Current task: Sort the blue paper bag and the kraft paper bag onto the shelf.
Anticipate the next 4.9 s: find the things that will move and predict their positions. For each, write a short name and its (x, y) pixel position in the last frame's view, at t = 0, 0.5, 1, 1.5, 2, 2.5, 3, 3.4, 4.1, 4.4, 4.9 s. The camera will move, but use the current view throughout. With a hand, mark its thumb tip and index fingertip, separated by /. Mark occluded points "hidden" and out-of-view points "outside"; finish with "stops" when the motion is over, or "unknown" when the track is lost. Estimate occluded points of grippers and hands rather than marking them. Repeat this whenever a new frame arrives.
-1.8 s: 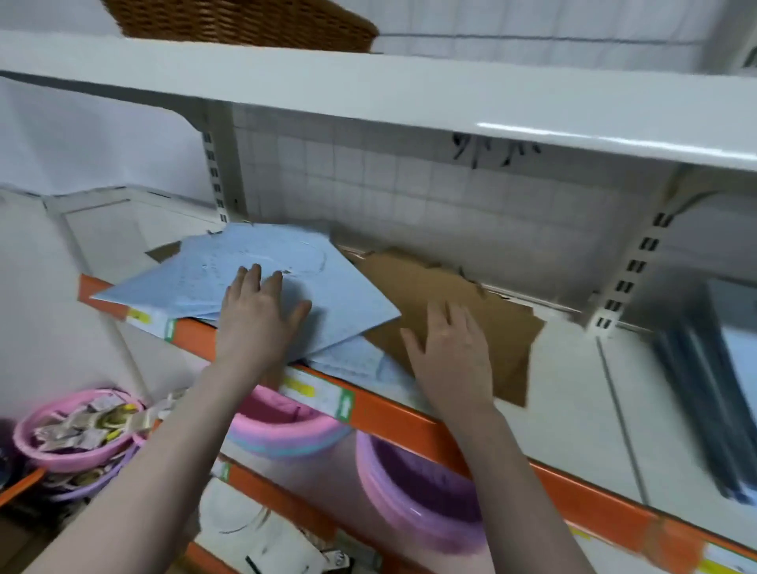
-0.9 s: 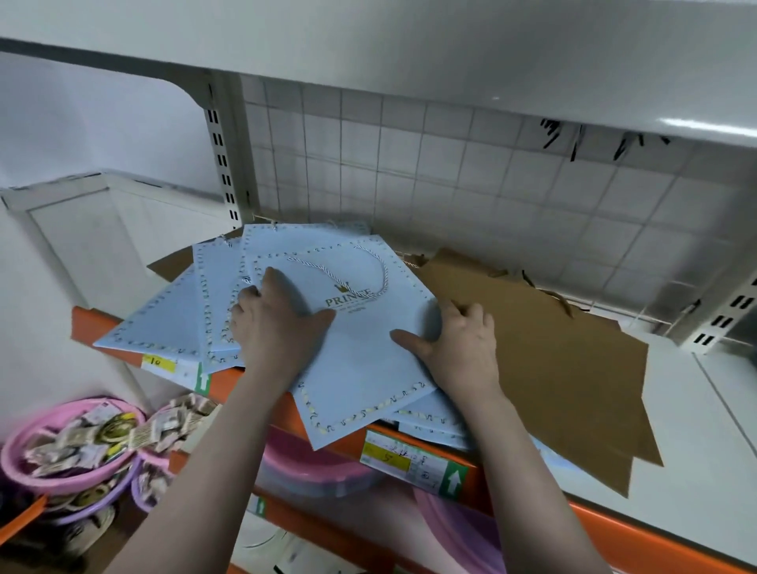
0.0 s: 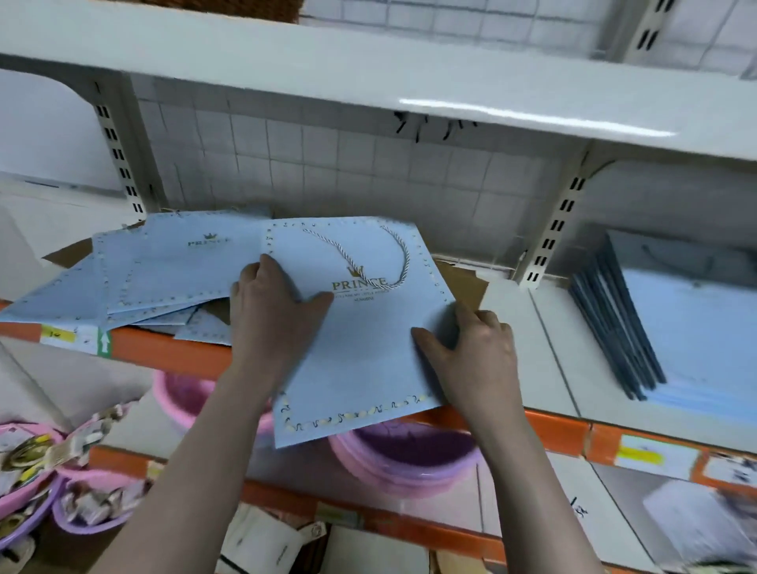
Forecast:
blue PRINCE paper bag with rope handle out: (352, 320) outside outside outside outside outside outside outside stops
left hand: (325, 292)/(287, 287) (727, 404)/(677, 390) outside outside outside outside outside outside (475, 544)/(396, 497) (325, 491)/(241, 446) (161, 308)/(106, 272)
right hand: (419, 321)/(450, 310) outside outside outside outside outside outside outside (615, 456)/(610, 399) (477, 429)/(487, 380) (275, 287)/(292, 263)

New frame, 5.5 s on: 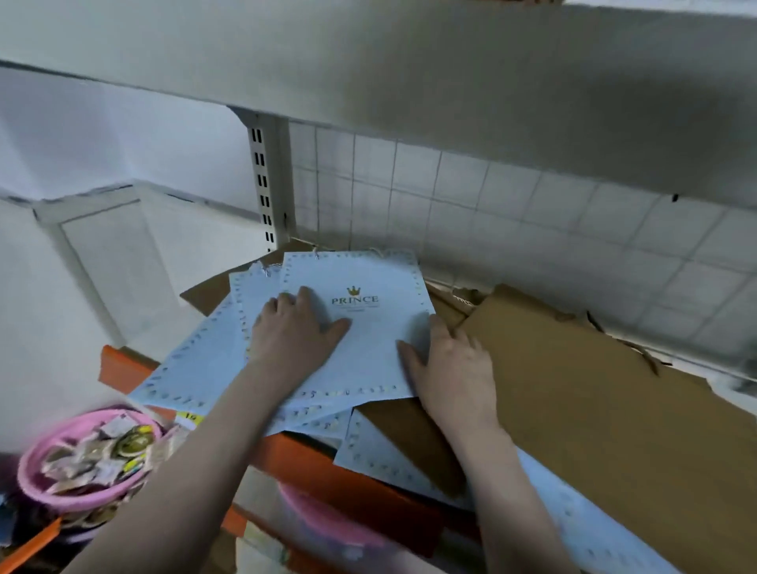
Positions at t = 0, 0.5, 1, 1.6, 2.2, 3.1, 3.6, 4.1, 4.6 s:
blue PRINCE paper bag: (352, 322) (352, 327) (356, 319) (455, 383) outside outside outside outside outside
left hand: (350, 314)/(308, 293) (348, 316)/(284, 289) (326, 290)/(288, 274) (416, 348)/(371, 347) (584, 528)/(502, 503) outside outside outside outside
right hand: (402, 335)/(432, 309) (402, 346)/(432, 308) (416, 339)/(437, 316) (539, 391)/(557, 373) outside unknown

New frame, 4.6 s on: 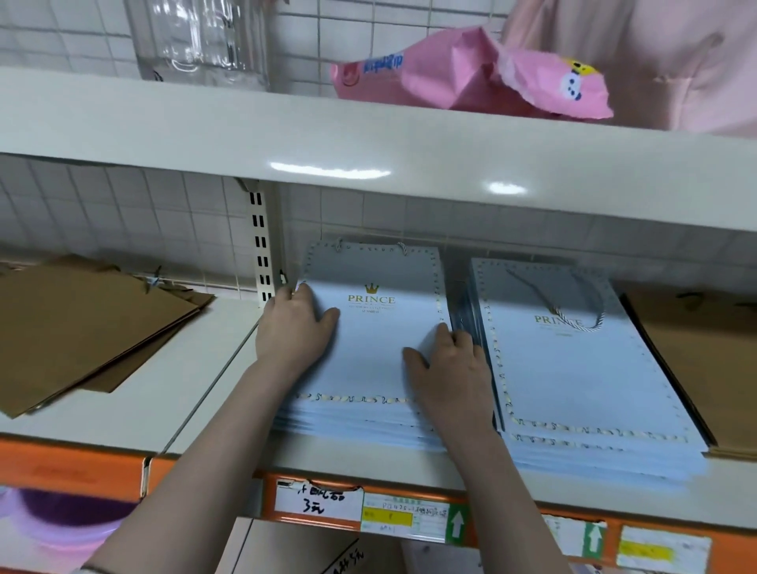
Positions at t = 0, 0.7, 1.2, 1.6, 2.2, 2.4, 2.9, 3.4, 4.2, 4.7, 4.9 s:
left hand: (332, 308)/(302, 296) (251, 425)/(195, 390) outside outside outside outside outside outside outside outside outside
right hand: (412, 340)/(439, 323) (374, 456)/(414, 412) (126, 540)/(192, 466) outside outside outside outside outside outside outside outside

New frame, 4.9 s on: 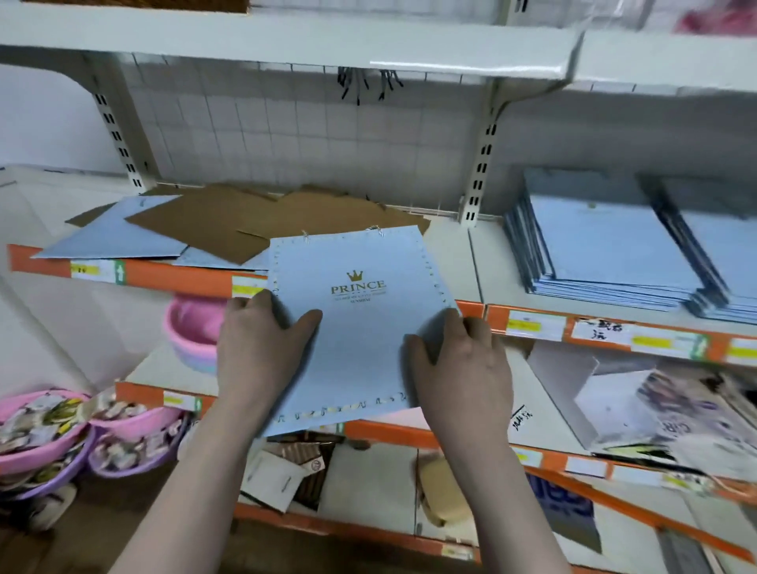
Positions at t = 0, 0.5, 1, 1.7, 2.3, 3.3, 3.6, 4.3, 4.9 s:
blue PRINCE paper bag: (355, 323) (644, 319) outside outside (750, 238) (743, 236) stops
brown kraft paper bag: (331, 213) (331, 213) (331, 213) (331, 213) (331, 213) (331, 213) (331, 213) (331, 213) (339, 230)
left hand: (314, 307)/(277, 320) (604, 303)/(557, 292) outside (734, 238)/(699, 230) (730, 236)/(697, 234) (703, 349)/(668, 328) (584, 413)/(536, 397) (346, 341)/(296, 318) (293, 231)/(265, 217)
right hand: (418, 343)/(441, 343) (748, 360)/outside outside outside outside (754, 357)/(755, 316) (655, 373)/(656, 329) (456, 327)/(473, 293) (365, 238)/(383, 220)

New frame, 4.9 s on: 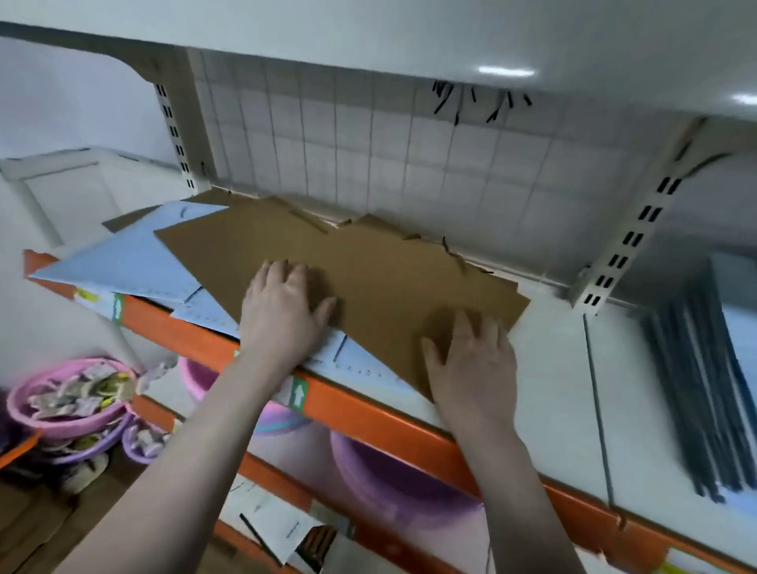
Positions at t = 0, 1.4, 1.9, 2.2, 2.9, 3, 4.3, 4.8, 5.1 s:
brown kraft paper bag: (396, 296) (394, 304) (417, 360) (424, 500) outside outside outside outside outside
left hand: (330, 295)/(300, 266) (318, 269)/(277, 240) (339, 347)/(280, 311) (308, 507)/(239, 453) outside outside outside outside outside
right hand: (429, 330)/(462, 299) (487, 326)/(536, 305) (552, 412)/(597, 383) outside unknown

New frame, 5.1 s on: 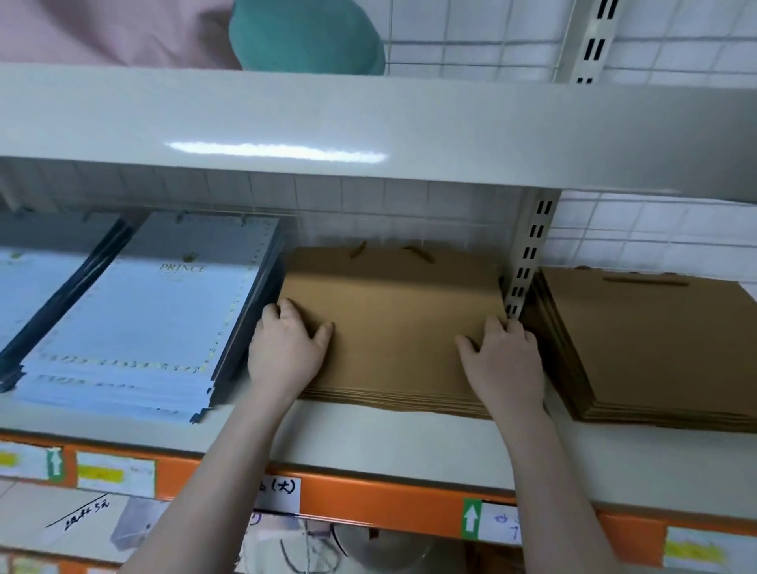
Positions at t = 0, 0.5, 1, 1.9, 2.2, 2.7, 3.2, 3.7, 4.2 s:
brown kraft paper bag: (393, 320) (398, 329) (398, 365) (395, 315) (398, 321) (395, 320) (401, 330) (397, 353) (406, 359)
left hand: (329, 320)/(285, 306) (341, 323)/(297, 295) (339, 368)/(295, 333) (350, 313)/(313, 287) (349, 314)/(315, 289) (345, 317)/(311, 291) (337, 328)/(301, 296) (341, 352)/(298, 321) (349, 369)/(270, 334)
right hand: (460, 331)/(488, 319) (459, 341)/(492, 313) (421, 373)/(447, 337) (427, 323)/(446, 296) (416, 364)/(431, 312) (404, 382)/(419, 327) (401, 379)/(420, 328) (435, 374)/(461, 340) (451, 382)/(517, 350)

